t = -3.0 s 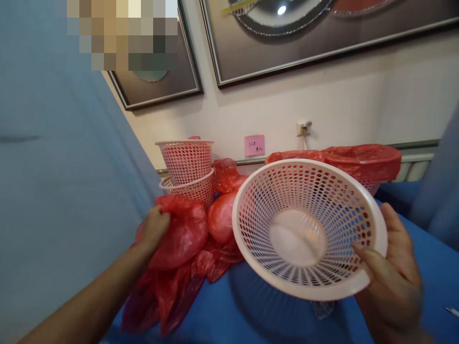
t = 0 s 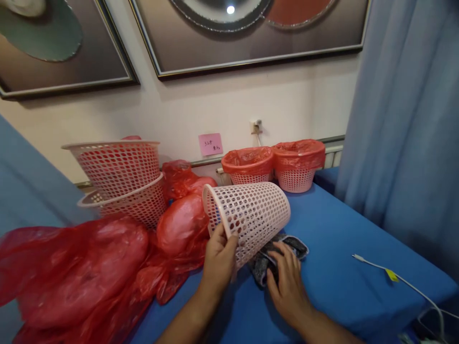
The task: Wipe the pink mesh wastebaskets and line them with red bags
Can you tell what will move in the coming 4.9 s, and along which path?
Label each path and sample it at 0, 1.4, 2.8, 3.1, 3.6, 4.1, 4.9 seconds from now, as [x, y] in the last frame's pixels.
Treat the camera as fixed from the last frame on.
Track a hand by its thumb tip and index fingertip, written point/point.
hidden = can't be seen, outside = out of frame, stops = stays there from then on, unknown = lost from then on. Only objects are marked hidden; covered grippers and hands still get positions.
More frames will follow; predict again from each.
pink mesh wastebasket: [247, 218] [264, 210] [249, 205] stops
gray cleaning cloth: [276, 258] [288, 197] [261, 212] [262, 213] [258, 218] [262, 213] [277, 206]
left hand: [243, 230]/[240, 220] [246, 238]/[245, 231] [251, 238]/[253, 232] stops
right hand: [268, 273]/[265, 253] [298, 212]/[306, 194] [269, 228]/[262, 212] [268, 230]/[260, 212] [265, 234]/[255, 216] [266, 234]/[256, 215] [276, 222]/[268, 205]

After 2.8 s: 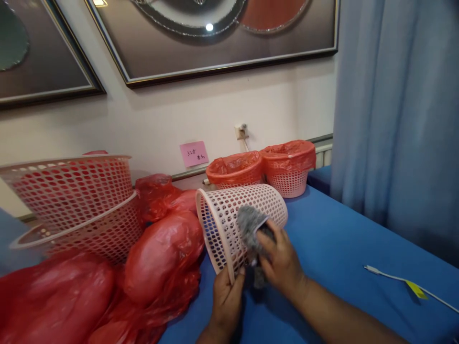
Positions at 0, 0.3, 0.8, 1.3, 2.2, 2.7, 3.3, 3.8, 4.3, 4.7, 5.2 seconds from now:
pink mesh wastebasket: [240, 222] [239, 221] [240, 220] [240, 221] [241, 223] [237, 227] [238, 225] [238, 227] [243, 223] [242, 227] [253, 226]
gray cleaning cloth: [252, 235] [251, 239] [243, 248] [248, 239] [265, 229] [273, 224] [276, 223] [259, 235] [243, 255] [267, 230] [275, 228]
right hand: [267, 249]/[255, 229] [266, 252]/[253, 231] [262, 258]/[248, 236] [264, 257]/[248, 235] [274, 240]/[262, 220] [280, 234]/[269, 215] [281, 226]/[274, 209] [271, 247]/[259, 228] [258, 275]/[242, 255] [274, 241]/[267, 221] [281, 234]/[274, 216]

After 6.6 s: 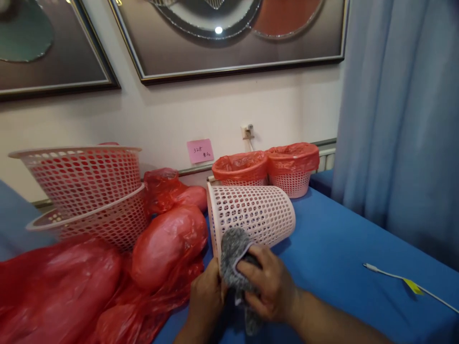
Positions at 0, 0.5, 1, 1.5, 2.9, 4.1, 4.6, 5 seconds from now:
gray cleaning cloth: [238, 263] [268, 225] [279, 218] [275, 226] [277, 224] [253, 252] [267, 232] [252, 245]
left hand: [224, 269]/[227, 273] [223, 266]/[226, 265] [229, 270]/[232, 273] [254, 288]/[251, 290] [242, 265]/[246, 263] [249, 271]/[249, 275] [242, 264]/[241, 252] [235, 267]/[238, 264]
right hand: [254, 274]/[241, 252] [273, 236]/[268, 216] [282, 223]/[280, 206] [280, 233]/[273, 214] [282, 227]/[276, 210] [264, 261]/[252, 238] [272, 240]/[264, 220] [267, 259]/[256, 236]

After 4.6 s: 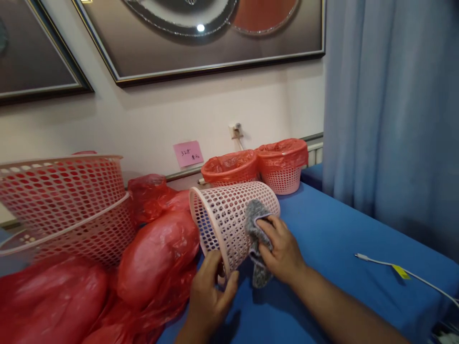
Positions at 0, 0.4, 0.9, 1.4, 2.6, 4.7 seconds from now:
gray cleaning cloth: [258, 234] [243, 250] [236, 265] [260, 233] [259, 238] [267, 230]
left hand: [234, 271]/[232, 258] [226, 275]/[230, 271] [235, 284]/[240, 276] [234, 284]/[241, 276] [237, 273]/[235, 258] [240, 277]/[241, 259]
right hand: [264, 242]/[255, 222] [259, 262]/[246, 241] [250, 285]/[233, 261] [265, 243]/[257, 222] [264, 245]/[254, 225] [271, 228]/[268, 211]

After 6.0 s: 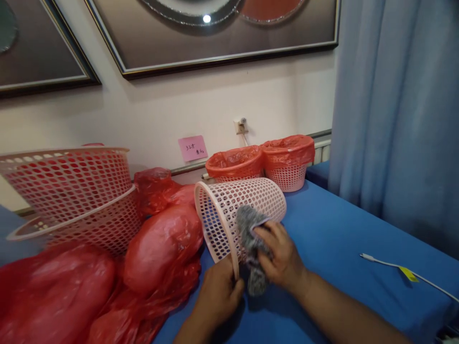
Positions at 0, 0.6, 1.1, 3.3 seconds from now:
gray cleaning cloth: [251, 239] [249, 247] [278, 218] [238, 264]
left hand: [240, 281]/[246, 277] [238, 266]/[239, 249] [236, 266]/[246, 257] [226, 263]/[230, 247]
right hand: [263, 251]/[251, 230] [260, 268]/[244, 245] [282, 218]/[277, 203] [251, 288]/[232, 266]

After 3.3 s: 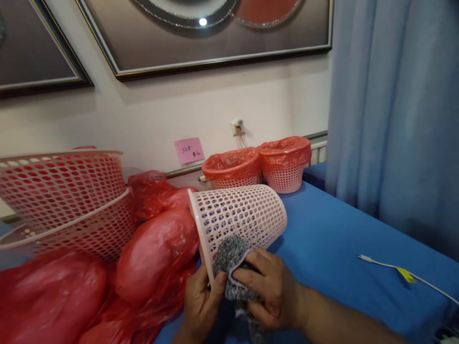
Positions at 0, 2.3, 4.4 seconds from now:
gray cleaning cloth: [235, 270] [256, 243] [273, 226]
right hand: [249, 295]/[229, 272] [265, 250]/[255, 227] [276, 217]/[275, 204]

